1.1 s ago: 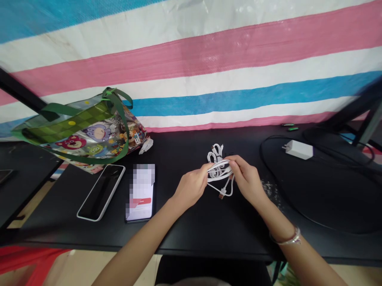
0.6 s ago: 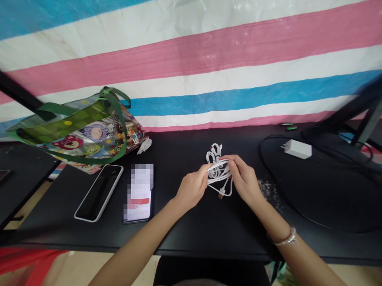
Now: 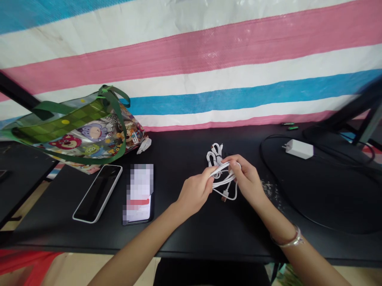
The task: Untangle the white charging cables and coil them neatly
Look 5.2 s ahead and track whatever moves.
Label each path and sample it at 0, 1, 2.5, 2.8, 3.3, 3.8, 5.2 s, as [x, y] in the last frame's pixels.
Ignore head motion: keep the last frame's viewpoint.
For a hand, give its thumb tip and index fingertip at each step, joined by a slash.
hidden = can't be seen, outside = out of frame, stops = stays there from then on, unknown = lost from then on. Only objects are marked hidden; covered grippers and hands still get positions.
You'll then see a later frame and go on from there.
white USB charging cable: [223, 175] [230, 170] [219, 185] [218, 186] [222, 181] [220, 180] [216, 171]
left hand: [210, 177]/[218, 169] [215, 188]/[218, 186] [209, 178]/[214, 183] [211, 174]/[218, 174] [213, 181]/[217, 169] [210, 181]/[214, 171] [202, 170]/[211, 163]
right hand: [229, 158]/[222, 167] [242, 152]/[232, 158] [217, 168]/[212, 174] [214, 173]/[210, 173] [221, 167]/[219, 169] [224, 166]/[223, 169] [229, 162]/[226, 161]

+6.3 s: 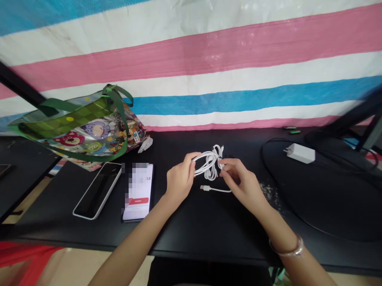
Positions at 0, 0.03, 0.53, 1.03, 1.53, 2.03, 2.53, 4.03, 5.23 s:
white USB charging cable: [206, 163] [206, 163] [206, 166] [204, 166] [206, 167] [209, 168] [209, 172] [219, 178] [219, 172]
left hand: [191, 162]/[199, 155] [191, 162]/[199, 155] [194, 164]/[200, 157] [192, 163]/[198, 157] [191, 163]/[200, 157] [195, 166]/[203, 158] [201, 170]/[204, 154] [208, 177]/[219, 181] [206, 174]/[215, 161]
right hand: [222, 171]/[215, 165] [222, 171]/[214, 167] [213, 177]/[206, 179] [205, 181]/[206, 188] [236, 179]/[232, 187] [219, 176]/[221, 181] [202, 185]/[205, 189] [224, 164]/[217, 165] [223, 166]/[221, 160]

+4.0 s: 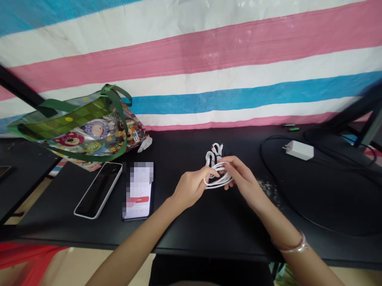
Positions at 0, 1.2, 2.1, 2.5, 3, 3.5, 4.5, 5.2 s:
left hand: [207, 175]/[218, 179] [206, 172]/[214, 159] [206, 175]/[218, 163] [206, 174]/[218, 164] [206, 175]/[216, 164] [205, 174]/[215, 162] [202, 176]/[210, 174] [210, 175]/[214, 180]
right hand: [223, 162]/[216, 163] [222, 163]/[220, 158] [222, 166]/[216, 165] [224, 169]/[219, 171] [222, 164]/[214, 165] [224, 166]/[216, 168] [223, 169]/[214, 168] [224, 164]/[218, 160]

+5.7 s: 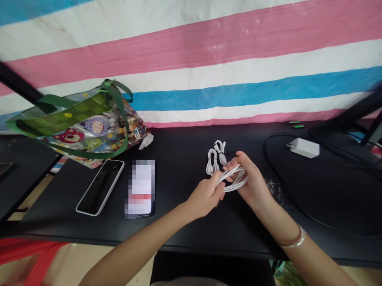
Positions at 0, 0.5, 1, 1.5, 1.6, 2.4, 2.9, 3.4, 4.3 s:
white USB charging cable: [232, 180] [232, 185] [230, 188] [229, 188] [229, 188] [231, 181] [237, 191] [218, 167] [213, 164]
black twist tie: [231, 153] [231, 153] [231, 153] [231, 153] [231, 153] [231, 153] [232, 153] [233, 152] [218, 171]
left hand: [224, 183]/[231, 184] [227, 187]/[230, 181] [228, 182]/[230, 187] [232, 190]/[232, 189] [237, 197]/[234, 187] [230, 192]/[227, 190] [233, 201]/[226, 199] [221, 178]/[218, 177] [214, 173]/[210, 175]
right hand: [237, 152]/[235, 155] [240, 155]/[239, 157] [234, 158]/[231, 160] [238, 157]/[234, 161] [237, 157]/[233, 162] [246, 151]/[237, 155] [233, 158]/[227, 155] [234, 155]/[234, 157] [217, 171]/[219, 174]

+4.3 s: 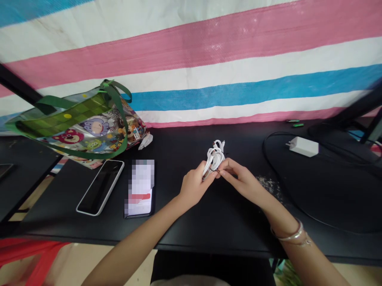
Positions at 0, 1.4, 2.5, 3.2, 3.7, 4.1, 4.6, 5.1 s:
left hand: [213, 172]/[209, 175] [208, 170]/[206, 170] [216, 175]/[213, 174] [217, 175]/[213, 173] [216, 176]/[215, 171] [217, 177]/[216, 170] [218, 178]/[217, 169] [223, 181]/[223, 178]
right hand: [216, 170]/[218, 173] [217, 170]/[221, 174] [215, 170]/[216, 171] [214, 171]/[214, 171] [214, 173]/[210, 173] [215, 172]/[208, 166] [216, 173]/[214, 155] [217, 173]/[211, 155]

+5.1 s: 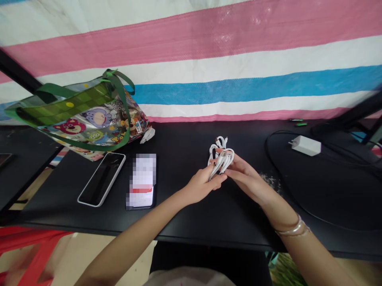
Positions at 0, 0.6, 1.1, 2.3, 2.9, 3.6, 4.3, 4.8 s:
white USB charging cable: [222, 163] [222, 163] [222, 164] [223, 166] [223, 167] [225, 172] [223, 175] [223, 176]
black twist tie: [218, 168] [218, 168] [219, 167] [221, 169] [221, 170] [222, 174] stops
left hand: [226, 176]/[226, 173] [231, 172]/[231, 172] [225, 172]/[224, 177] [228, 176]/[222, 173] [223, 174]/[220, 168] [225, 180]/[220, 178] [222, 181]/[216, 176] [221, 181]/[215, 176]
right hand: [221, 167]/[215, 150] [221, 168]/[212, 150] [222, 165]/[212, 154] [223, 161]/[216, 159] [223, 162]/[213, 159] [221, 168]/[217, 170] [219, 171]/[217, 172] [221, 170]/[219, 173]

